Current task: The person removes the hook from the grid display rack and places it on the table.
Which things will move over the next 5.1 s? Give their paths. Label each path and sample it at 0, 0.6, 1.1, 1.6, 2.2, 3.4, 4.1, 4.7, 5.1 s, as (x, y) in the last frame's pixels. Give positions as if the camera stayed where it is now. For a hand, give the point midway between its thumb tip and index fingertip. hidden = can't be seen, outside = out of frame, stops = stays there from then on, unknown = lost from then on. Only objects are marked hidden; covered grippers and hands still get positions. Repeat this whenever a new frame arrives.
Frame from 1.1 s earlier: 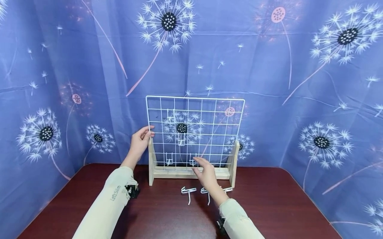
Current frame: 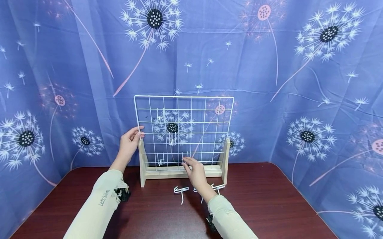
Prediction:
white metal display hook: (185, 159) (185, 157) (184, 155) (183, 156) (184, 163) (203, 178) (210, 188) (210, 195) (209, 196)
right hand: (184, 161) (184, 159) (184, 158) (184, 158) (186, 167) (206, 183) (213, 194) (212, 202) (211, 204)

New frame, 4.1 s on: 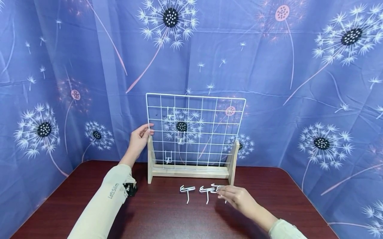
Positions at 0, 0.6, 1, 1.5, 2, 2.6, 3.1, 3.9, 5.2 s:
white metal display hook: (218, 189) (217, 196) (216, 197) (217, 198) (217, 198) (216, 200) (220, 199) stops
right hand: (220, 196) (219, 204) (218, 205) (219, 208) (219, 209) (219, 208) (209, 194) (198, 167) (184, 141)

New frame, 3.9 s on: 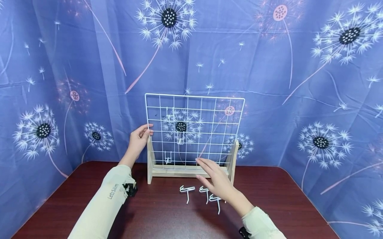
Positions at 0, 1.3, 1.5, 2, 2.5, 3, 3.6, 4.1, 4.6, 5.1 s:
white metal display hook: (180, 140) (180, 140) (180, 140) (180, 140) (180, 138) (181, 134) (182, 134) (185, 135) (189, 136) (192, 140)
right hand: (198, 167) (183, 141) (182, 140) (181, 140) (179, 140) (180, 138) (182, 138) (185, 140) (189, 143) (193, 147)

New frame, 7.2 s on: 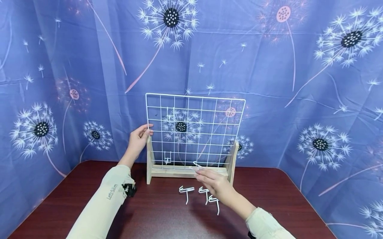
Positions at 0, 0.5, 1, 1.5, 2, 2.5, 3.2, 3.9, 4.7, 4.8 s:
white metal display hook: (198, 168) (197, 174) (200, 181) (200, 188) (198, 195) (198, 197) stops
right hand: (199, 178) (199, 187) (200, 193) (201, 198) (201, 206) (200, 210) (199, 212) (200, 211) (197, 202) (195, 200)

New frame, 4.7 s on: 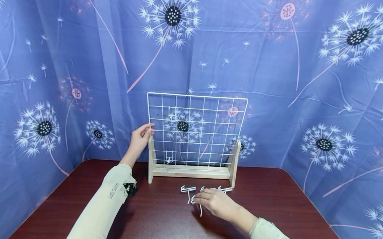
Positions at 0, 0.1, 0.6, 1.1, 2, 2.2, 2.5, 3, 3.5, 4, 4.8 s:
right hand: (198, 202) (197, 200) (189, 191) (183, 177) (176, 158) (174, 158) (170, 158) (169, 159) (169, 160) (168, 161) (170, 157)

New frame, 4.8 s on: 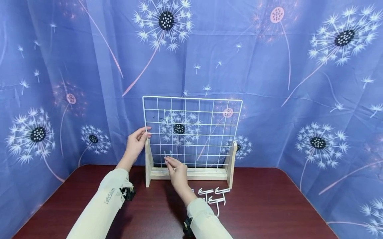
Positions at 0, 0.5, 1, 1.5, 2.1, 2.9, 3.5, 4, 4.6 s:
white metal display hook: (168, 157) (170, 154) (175, 152) (179, 157) (188, 162) (205, 168) (218, 177) (227, 184) (228, 196)
right hand: (167, 159) (170, 156) (175, 157) (180, 162) (191, 169) (207, 176) (222, 186) (232, 195) (234, 208)

